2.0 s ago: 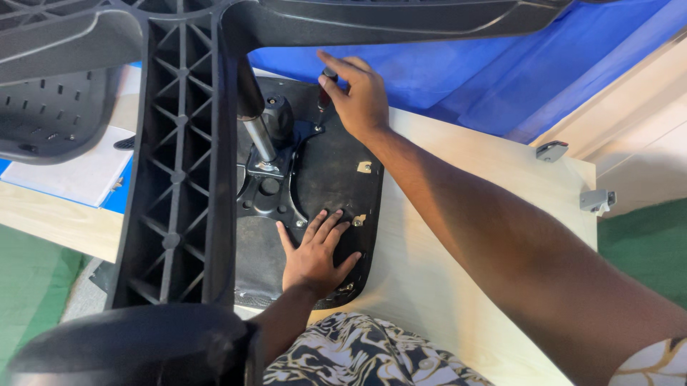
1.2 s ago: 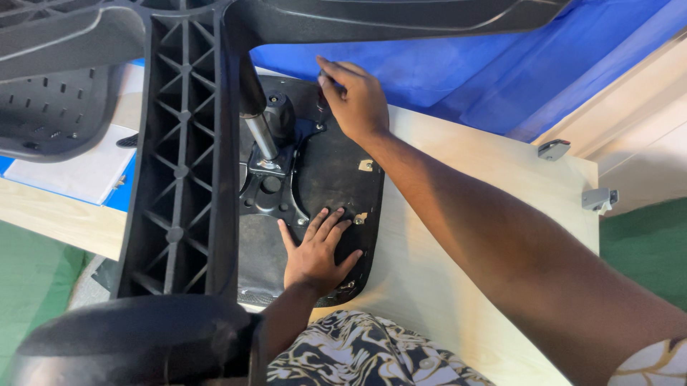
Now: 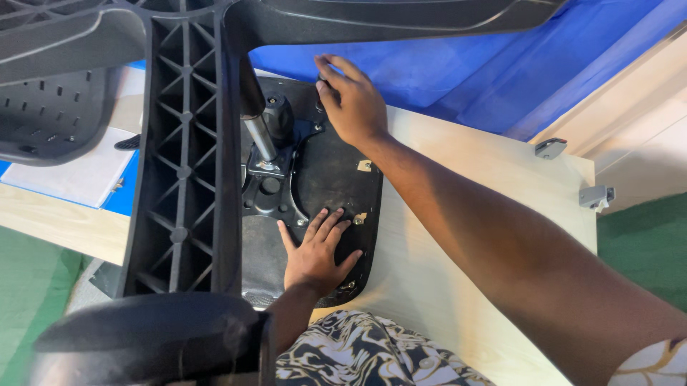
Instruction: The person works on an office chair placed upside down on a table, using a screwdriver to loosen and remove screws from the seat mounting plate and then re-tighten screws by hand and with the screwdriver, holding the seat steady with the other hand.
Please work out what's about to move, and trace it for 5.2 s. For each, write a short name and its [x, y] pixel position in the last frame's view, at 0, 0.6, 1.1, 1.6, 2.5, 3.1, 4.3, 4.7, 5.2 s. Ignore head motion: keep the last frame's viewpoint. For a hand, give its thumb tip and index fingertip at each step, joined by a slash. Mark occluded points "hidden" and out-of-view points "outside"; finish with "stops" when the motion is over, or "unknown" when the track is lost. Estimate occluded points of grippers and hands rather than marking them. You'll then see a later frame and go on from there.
right hand: [318, 82]/[314, 57] [311, 82]/[305, 68] [315, 85]/[312, 71] [322, 81]/[322, 67] [318, 72]/[315, 52] [326, 75]/[318, 58] [320, 78]/[315, 53] [325, 75]/[319, 57] [320, 84]/[318, 66]

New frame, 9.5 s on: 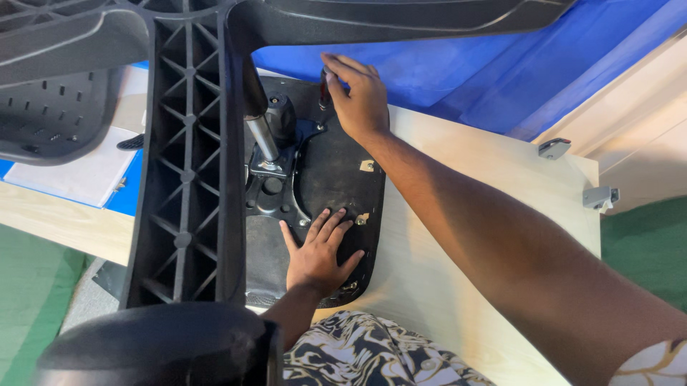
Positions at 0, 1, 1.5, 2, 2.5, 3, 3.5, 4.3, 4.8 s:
right hand: [325, 71]/[320, 51] [324, 82]/[322, 67] [323, 72]/[323, 53] [325, 70]/[323, 45] [324, 82]/[324, 59] [324, 76]/[323, 54] [326, 73]/[321, 46] [325, 71]/[321, 52] [321, 80]/[318, 62]

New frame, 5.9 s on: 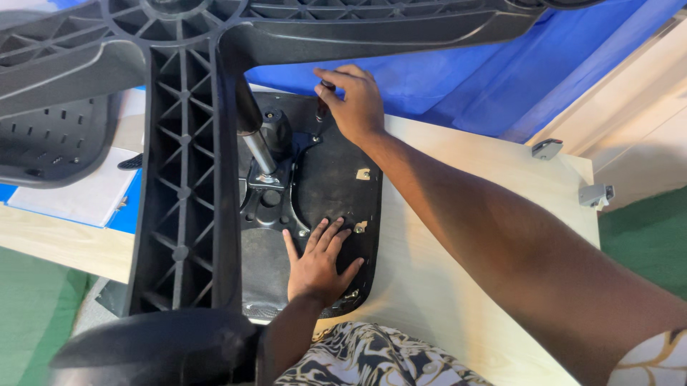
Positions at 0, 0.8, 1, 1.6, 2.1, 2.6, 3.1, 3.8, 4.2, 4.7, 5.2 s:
right hand: [325, 92]/[320, 76] [314, 94]/[322, 81] [309, 90]/[326, 82] [322, 87]/[319, 76] [321, 88]/[319, 85] [328, 85]/[319, 81] [322, 89]/[318, 77] [322, 83]/[318, 87] [330, 80]/[328, 90] [339, 83]/[325, 88] [319, 89]/[317, 92]

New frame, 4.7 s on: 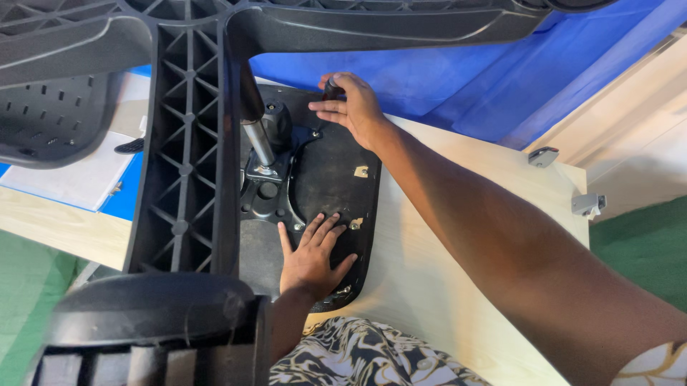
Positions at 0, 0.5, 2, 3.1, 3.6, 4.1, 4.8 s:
right hand: [340, 77]/[326, 81] [320, 82]/[318, 85] [324, 77]/[321, 80] [319, 77]/[318, 86] [313, 82]/[329, 93] [320, 77]/[321, 94] [319, 85]/[340, 98]

